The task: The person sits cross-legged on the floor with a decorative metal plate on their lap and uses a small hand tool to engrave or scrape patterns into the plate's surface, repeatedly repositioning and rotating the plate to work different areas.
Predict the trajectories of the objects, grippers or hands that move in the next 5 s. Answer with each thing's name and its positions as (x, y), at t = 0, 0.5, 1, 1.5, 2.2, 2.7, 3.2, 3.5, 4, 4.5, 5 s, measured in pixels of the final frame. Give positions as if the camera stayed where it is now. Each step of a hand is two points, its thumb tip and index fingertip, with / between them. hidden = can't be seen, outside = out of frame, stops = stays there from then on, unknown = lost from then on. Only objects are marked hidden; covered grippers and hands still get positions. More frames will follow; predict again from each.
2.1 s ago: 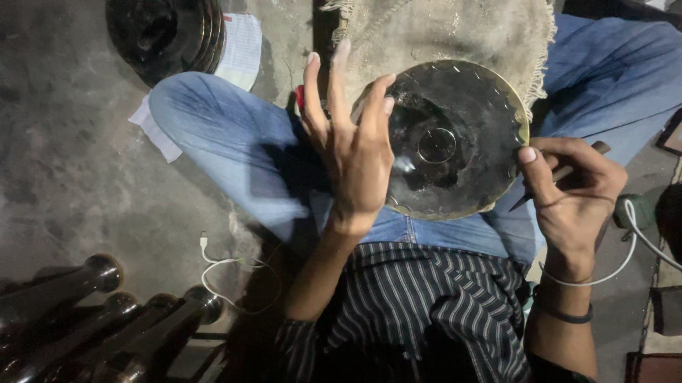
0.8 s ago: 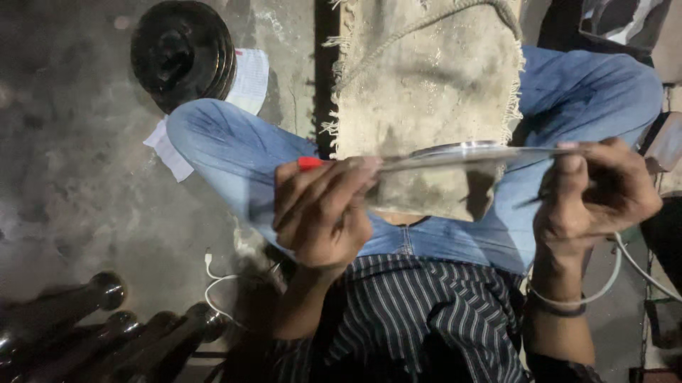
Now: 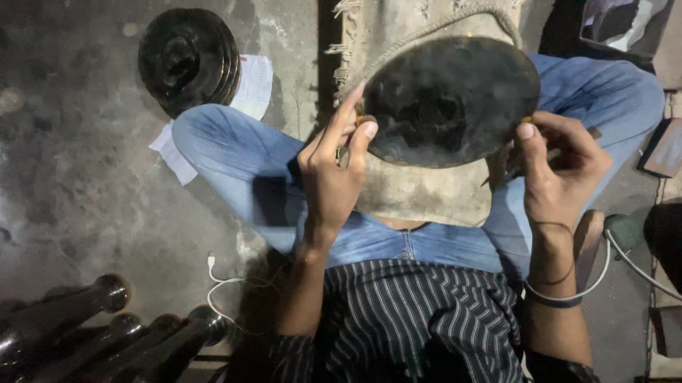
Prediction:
black metal plate with gold scalloped rim: (448, 102) (446, 135) (429, 135) (429, 142) (428, 152) (429, 153) (429, 153) (428, 154) (428, 154) (428, 154) (464, 139)
pointed metal engraving chisel: (554, 151) (564, 167) (525, 167) (522, 172) (523, 179) (523, 181) (524, 181) (522, 181) (522, 181) (523, 183) (572, 174)
left hand: (367, 125)/(357, 87) (353, 136)/(357, 115) (362, 128)/(359, 116) (361, 132)/(359, 121) (361, 135)/(359, 126) (360, 135)/(360, 126) (360, 137)/(360, 128) (358, 138)/(360, 130) (358, 139)/(360, 130) (358, 141)/(359, 131) (373, 167)/(367, 155)
right hand: (525, 125)/(530, 124) (533, 138)/(538, 136) (497, 142)/(499, 145) (494, 154)/(499, 160) (493, 165)/(495, 173) (494, 165)/(495, 173) (495, 166)/(496, 174) (494, 168)/(495, 175) (493, 168)/(495, 173) (494, 170)/(495, 175) (559, 133)/(561, 143)

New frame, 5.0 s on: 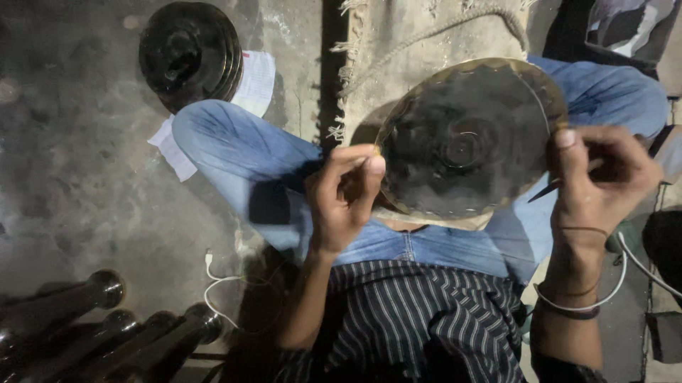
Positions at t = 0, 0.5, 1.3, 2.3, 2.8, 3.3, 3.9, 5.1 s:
black metal plate with gold scalloped rim: (469, 138) (462, 127) (437, 139) (432, 153) stops
pointed metal engraving chisel: (575, 174) (610, 121) (564, 121) (597, 225) hidden hidden hidden hidden
left hand: (377, 164)/(371, 152) (375, 181)/(361, 145) (379, 185)/(364, 164) (378, 182)/(364, 159) stops
right hand: (564, 133)/(565, 143) (570, 83)/(567, 93) (517, 96)/(519, 104) (588, 233)/(610, 218) (582, 231)/(596, 221) (582, 189)/(605, 169) (544, 248)/(554, 235) (619, 219)/(624, 213)

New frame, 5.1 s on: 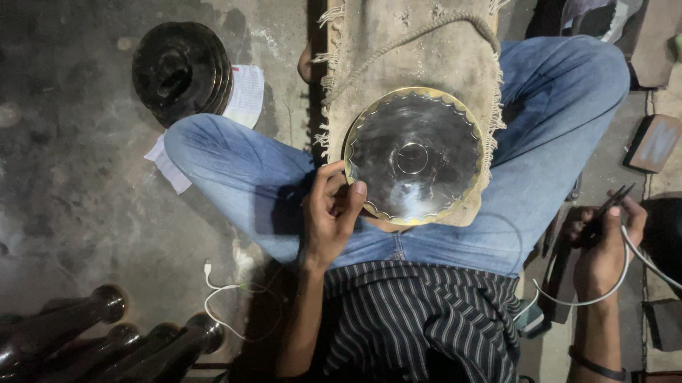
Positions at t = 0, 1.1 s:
dark two-pronged metal divider: (605, 212) (512, 152)
right hand: (607, 213)/(612, 206) (471, 136)/(494, 170)

